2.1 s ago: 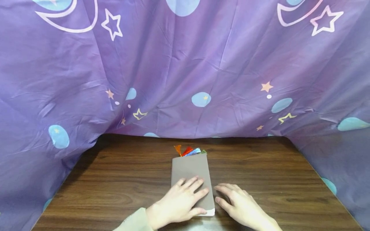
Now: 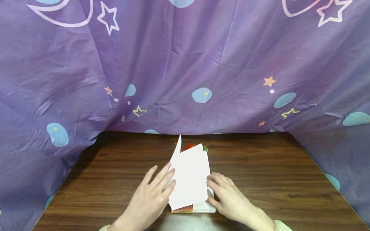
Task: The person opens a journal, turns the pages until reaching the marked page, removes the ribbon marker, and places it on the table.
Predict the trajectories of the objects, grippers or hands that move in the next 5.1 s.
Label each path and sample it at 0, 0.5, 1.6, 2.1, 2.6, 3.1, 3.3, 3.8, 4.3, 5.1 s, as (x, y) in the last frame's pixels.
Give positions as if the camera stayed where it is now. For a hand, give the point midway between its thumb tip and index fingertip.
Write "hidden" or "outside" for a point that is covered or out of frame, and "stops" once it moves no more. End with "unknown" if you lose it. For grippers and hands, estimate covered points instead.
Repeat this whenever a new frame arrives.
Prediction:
gray journal with white pages: (189, 180) (186, 180) (182, 180) (182, 180) (180, 179) (180, 179) (179, 179) (179, 178) (175, 174) (173, 179)
red bookmark with orange tassel: hidden hidden hidden hidden hidden (184, 202) (184, 202) (184, 202) (184, 202) (179, 179)
left hand: (177, 186) (172, 185) (175, 166) (176, 164) (175, 162) (178, 159) (179, 157) (180, 159) (178, 175) (171, 169)
right hand: (211, 191) (209, 189) (209, 184) (210, 181) (203, 175) (196, 167) (190, 164) (172, 169) (165, 192) (189, 174)

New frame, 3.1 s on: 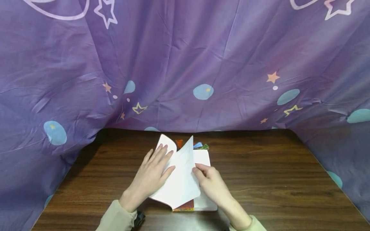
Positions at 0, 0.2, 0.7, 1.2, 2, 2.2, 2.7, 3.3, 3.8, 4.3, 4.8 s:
red bookmark with orange tassel: (185, 205) (185, 205) (185, 205) (185, 205) (180, 179) (180, 179) (181, 180) (182, 180) (184, 180) (188, 177) (195, 171)
left hand: (179, 157) (180, 156) (181, 157) (179, 174) (172, 168) (171, 165) (170, 163) (172, 161) (174, 162) unknown
right hand: (197, 165) (191, 162) (173, 168) (166, 191) (190, 172) (193, 170) (192, 168) (194, 173) (196, 173) (201, 169) (208, 163)

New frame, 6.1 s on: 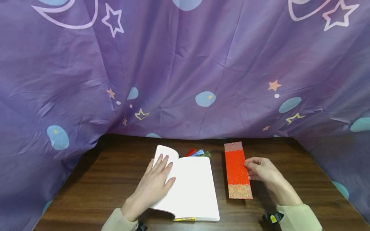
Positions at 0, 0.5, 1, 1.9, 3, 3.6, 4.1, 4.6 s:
red bookmark with orange tassel: (237, 169) (236, 184) (236, 188) (236, 191) (232, 183) stops
right hand: (247, 164) (243, 176) (245, 181) (242, 175) (222, 170) (209, 190) (207, 204) (208, 200)

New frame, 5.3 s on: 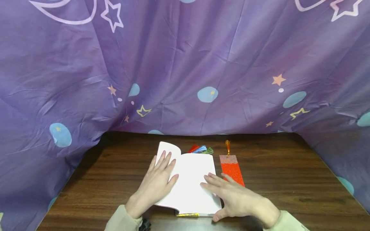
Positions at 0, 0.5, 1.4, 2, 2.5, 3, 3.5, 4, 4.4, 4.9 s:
right hand: (211, 200) (212, 199) (220, 201) (204, 184) (206, 172) (206, 188) (209, 200) (218, 204) (210, 198) (206, 180)

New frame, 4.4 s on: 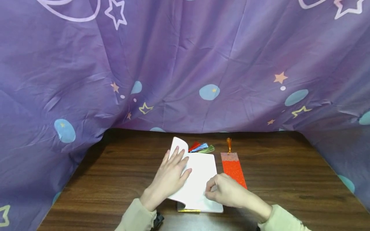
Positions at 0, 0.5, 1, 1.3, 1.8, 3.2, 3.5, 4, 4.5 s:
right hand: (212, 195) (208, 177) (198, 167) (189, 171) (189, 174) (210, 199) (216, 201) (215, 199) (205, 180)

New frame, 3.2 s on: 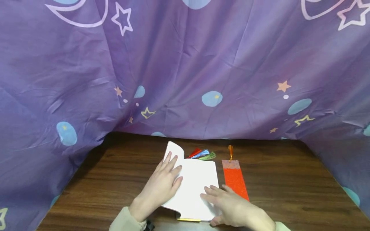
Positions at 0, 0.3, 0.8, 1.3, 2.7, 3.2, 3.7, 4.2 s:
gray journal with white pages: (190, 187) (192, 188) (192, 188) (191, 188) (191, 186) (189, 187) (183, 187) (179, 187)
yellow bookmark with patterned ends: hidden hidden (191, 215) (191, 215) (191, 215) (191, 215) (189, 190) (189, 190)
left hand: (188, 170) (191, 171) (191, 171) (192, 169) (197, 174) (193, 175) (180, 169) (172, 166)
right hand: (211, 207) (216, 209) (216, 207) (206, 187) (188, 177) (197, 171) (203, 172) (201, 176)

